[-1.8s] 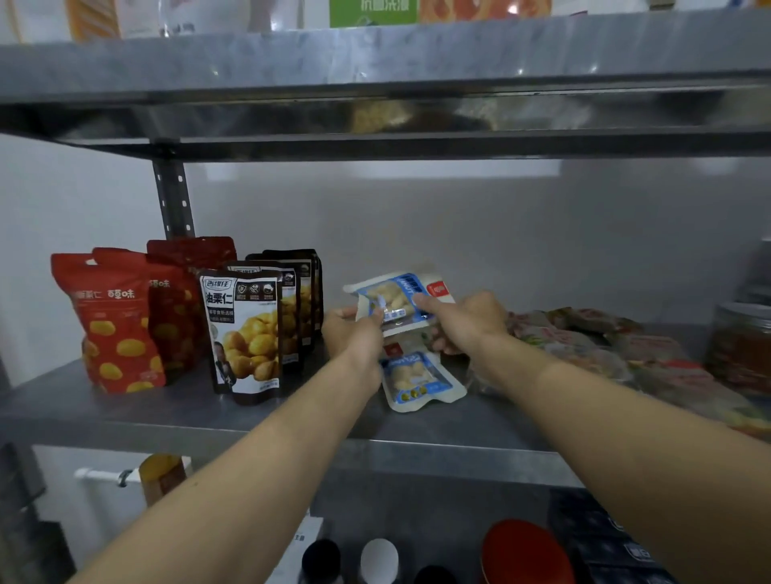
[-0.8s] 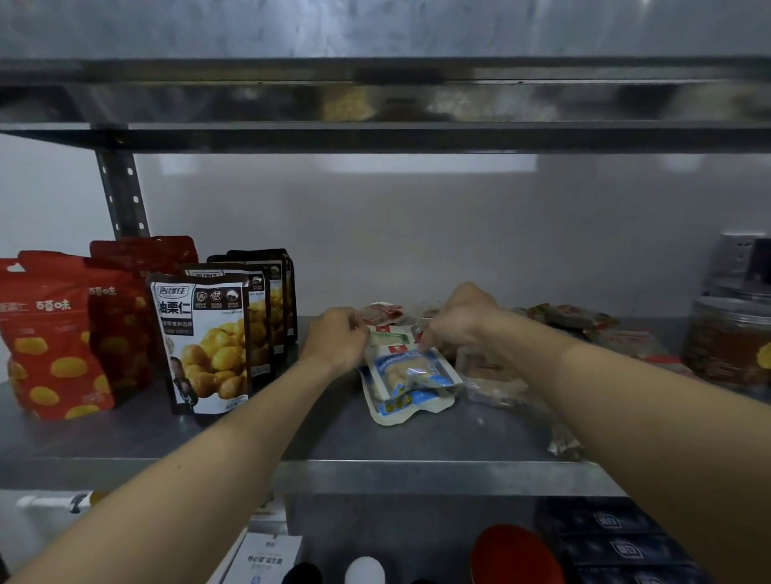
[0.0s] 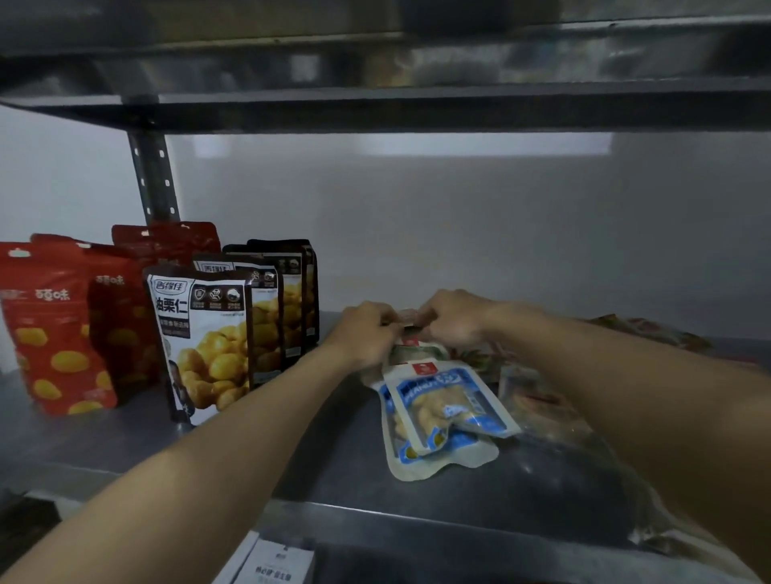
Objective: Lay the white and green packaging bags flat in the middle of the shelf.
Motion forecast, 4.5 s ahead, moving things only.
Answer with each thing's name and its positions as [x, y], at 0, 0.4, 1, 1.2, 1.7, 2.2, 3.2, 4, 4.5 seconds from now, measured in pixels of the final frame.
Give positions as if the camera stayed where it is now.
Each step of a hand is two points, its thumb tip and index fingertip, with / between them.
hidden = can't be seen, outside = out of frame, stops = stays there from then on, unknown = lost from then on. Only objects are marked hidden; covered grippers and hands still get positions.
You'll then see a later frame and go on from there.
white and green peanut pouch: [412, 350] [412, 350] [412, 350] [412, 350] [412, 350] [412, 350] [399, 347] [396, 362] [400, 361]
left hand: [398, 322]/[403, 327] [397, 328]/[399, 323] [398, 333]/[398, 335] [396, 332]/[398, 336] [397, 343]/[397, 348] [393, 327]/[384, 326] [366, 322]/[365, 330] [384, 330]/[389, 338] [381, 327]/[386, 329]
right hand: [418, 335]/[413, 335] [423, 344]/[422, 346] [410, 341]/[401, 341] [407, 342]/[406, 347] [403, 350]/[409, 359] [426, 344]/[425, 331] [421, 315]/[423, 303] [398, 342]/[407, 353] [407, 332]/[412, 327]

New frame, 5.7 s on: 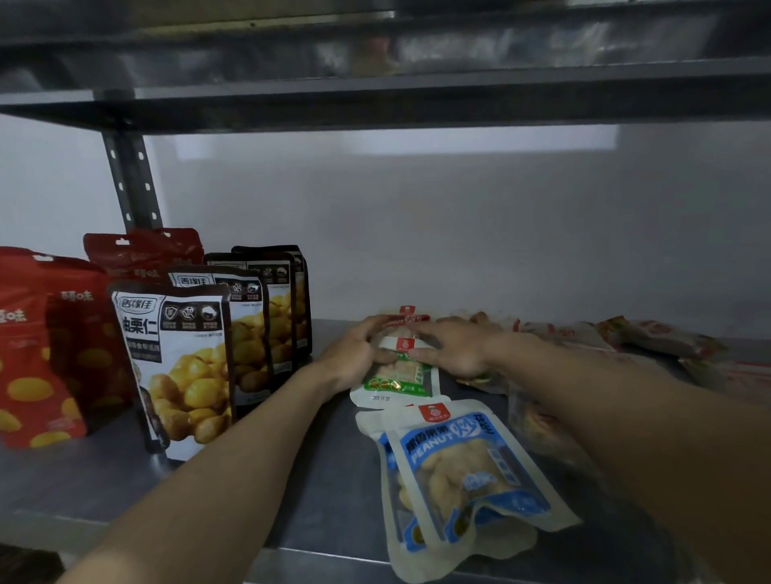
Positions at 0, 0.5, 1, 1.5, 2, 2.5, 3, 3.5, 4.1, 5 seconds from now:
white and blue peanut pouch: [467, 472] [467, 472] [467, 472] [463, 487] [472, 481] [449, 471] [394, 479] [384, 456] [377, 465] [377, 463]
white and blue peanut pouch: [437, 497] [437, 497] [437, 497] [425, 478] [385, 422] [375, 422] [381, 413] [387, 402] [385, 396] [382, 394]
white and green peanut pouch: [401, 373] [400, 369] [369, 384] [369, 384] [369, 384] [369, 384] [369, 384] [369, 384] [380, 370] [378, 367]
left hand: [395, 356]/[399, 319] [391, 333]/[385, 312] [352, 350]/[358, 354] [376, 410]/[379, 390] [339, 372]/[355, 378] [341, 349]/[352, 363] [317, 378]/[346, 373] [353, 367]/[396, 419] [337, 340]/[386, 370] [346, 329]/[388, 373]
right hand: [405, 346]/[406, 321] [410, 323]/[421, 302] [425, 346]/[459, 343] [378, 427]/[448, 409] [381, 421]/[444, 398] [376, 383]/[440, 391] [323, 398]/[392, 383] [372, 434]/[380, 420] [385, 393]/[390, 382] [381, 366]/[395, 367]

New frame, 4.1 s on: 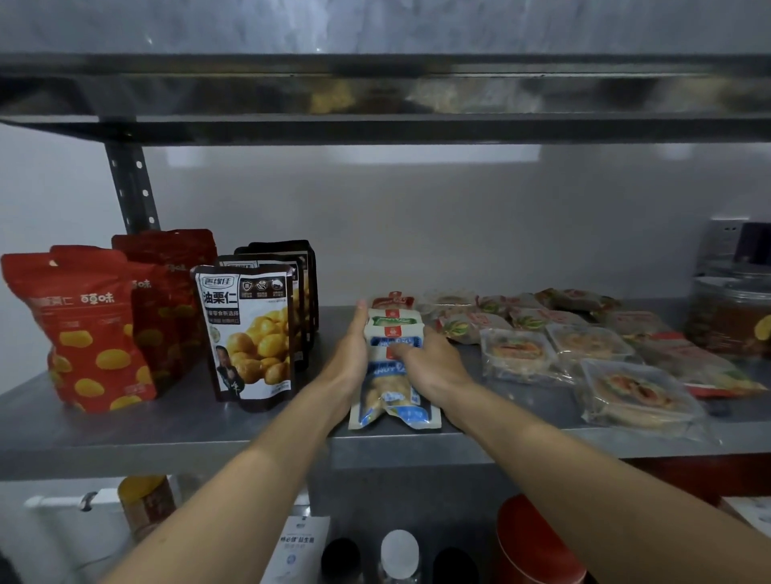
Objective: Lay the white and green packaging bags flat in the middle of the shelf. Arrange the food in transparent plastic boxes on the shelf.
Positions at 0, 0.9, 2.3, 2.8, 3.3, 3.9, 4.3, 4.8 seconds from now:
white and blue peanut pouch: [393, 348] [388, 348] [416, 343] stops
mooncake in clear plastic box: [519, 354] [519, 354] [519, 354] [519, 354] [519, 354] [519, 354] [521, 352] [493, 339]
brown snack bag with red trim: [471, 325] [471, 325] [482, 320] [476, 323] [473, 321] [544, 284] [562, 296] [569, 296]
left hand: [366, 301]/[396, 324] [368, 295]/[401, 324] [480, 327]/[482, 304] [477, 332]/[477, 316] [473, 330]/[467, 307] [511, 319]/[486, 302] [526, 342]/[496, 339] [503, 329]/[462, 328]
right hand: [395, 343]/[395, 337] [391, 323]/[397, 327] [498, 317]/[499, 311] [486, 331]/[471, 308] [484, 331]/[472, 308] [548, 292]/[564, 277] [562, 298]/[582, 292] [502, 295]/[500, 277]

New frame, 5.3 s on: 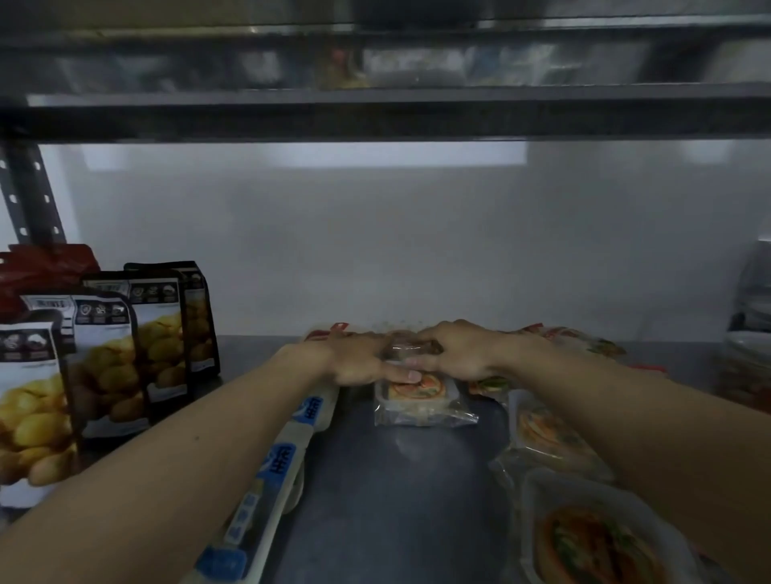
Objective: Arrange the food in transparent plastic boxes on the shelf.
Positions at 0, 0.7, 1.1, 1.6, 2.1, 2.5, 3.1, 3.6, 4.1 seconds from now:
mooncake in clear plastic box: [599, 542] [599, 542] [599, 542] [599, 542] outside [455, 580] outside [429, 490] [417, 464]
left hand: [424, 373]/[418, 338] [422, 385]/[414, 340] [432, 383]/[423, 341] [501, 443]/[484, 335] outside/[553, 500] outside/[431, 486] [433, 560]/[414, 465] [411, 506]/[391, 411] [413, 474]/[392, 406]
right hand: [399, 359]/[399, 339] [412, 363]/[418, 341] [409, 357]/[415, 335] [531, 408]/[521, 328] [598, 576]/[581, 473] [458, 545]/[457, 489] [428, 564]/[444, 469] [409, 491]/[409, 393] [410, 455]/[412, 387]

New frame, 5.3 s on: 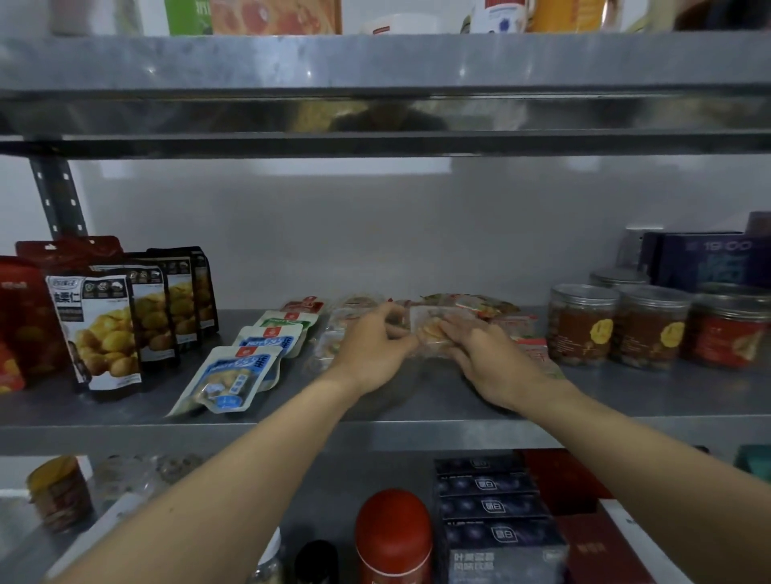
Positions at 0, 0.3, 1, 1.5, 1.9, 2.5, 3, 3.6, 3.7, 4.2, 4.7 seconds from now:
mooncake in clear plastic box: [347, 321] [347, 321] [347, 321] [347, 321] [347, 321] [347, 321] [347, 321] [347, 321] [347, 321] [357, 316] [363, 318]
mooncake in clear plastic box: [330, 348] [330, 348] [330, 348] [330, 348] [330, 348] [351, 348] [355, 348] [355, 343] [356, 343] [367, 347] [367, 347]
mooncake in clear plastic box: [438, 329] [411, 338] [350, 391] [339, 397] [339, 398] [349, 400] [359, 393] stops
left hand: [424, 332]/[412, 310] [410, 344]/[395, 301] [335, 380]/[336, 353] [338, 340]/[317, 328] [340, 337]/[324, 333] [345, 338]/[343, 336] [347, 327]/[338, 327] [360, 307]/[362, 313] [359, 315]/[369, 321] [347, 292]/[355, 303] [341, 282]/[339, 287]
right hand: [447, 346]/[436, 326] [410, 366]/[416, 305] [335, 400]/[361, 361] [331, 370]/[371, 323] [337, 376]/[372, 331] [349, 363]/[381, 330] [351, 344]/[387, 322] [356, 321]/[353, 316] [357, 330]/[352, 329] [363, 309]/[367, 315] [368, 294]/[371, 287]

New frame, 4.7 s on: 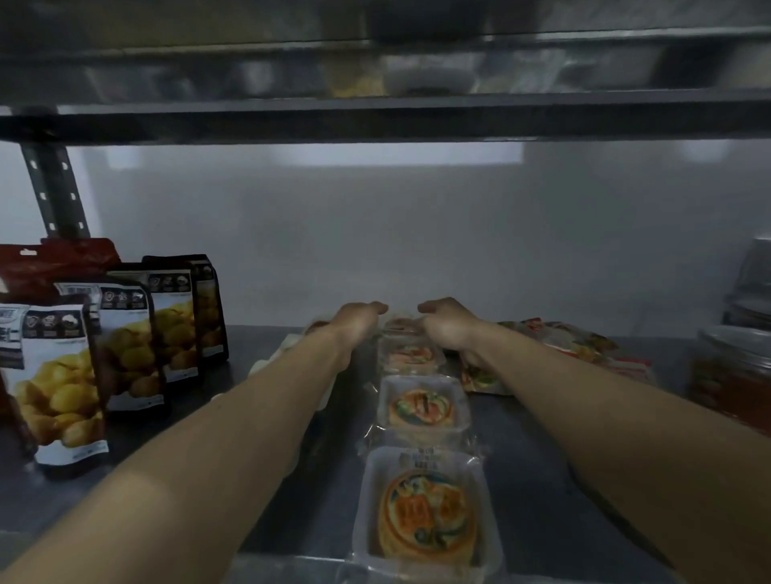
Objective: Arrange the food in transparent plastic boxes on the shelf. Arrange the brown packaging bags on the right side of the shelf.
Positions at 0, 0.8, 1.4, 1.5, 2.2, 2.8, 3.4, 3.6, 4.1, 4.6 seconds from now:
brown snack bag with red trim: [679, 463] [679, 463] [679, 463] [679, 463] [631, 472] [618, 466] [594, 460] [595, 462] [595, 461] [585, 462]
brown snack bag with red trim: [626, 368] [626, 368] [626, 368] [626, 368] [626, 368] [628, 394] [660, 430] [676, 450] [679, 456] [689, 465]
left hand: [382, 304]/[378, 308] [408, 308]/[391, 290] [498, 362]/[488, 291] [537, 369]/[521, 294] [652, 501]/[633, 426] [695, 512]/[617, 426] [707, 514]/[606, 422] [698, 509]/[613, 423] [703, 510]/[616, 422] [575, 329]/[531, 314]
right hand: [417, 321]/[420, 309] [423, 316]/[431, 288] [548, 375]/[556, 296] [585, 388]/[589, 305] [649, 486]/[603, 425] [648, 440]/[622, 390] [702, 482]/[668, 432] [731, 506]/[683, 440] [729, 530]/[667, 436] [586, 329]/[596, 339]

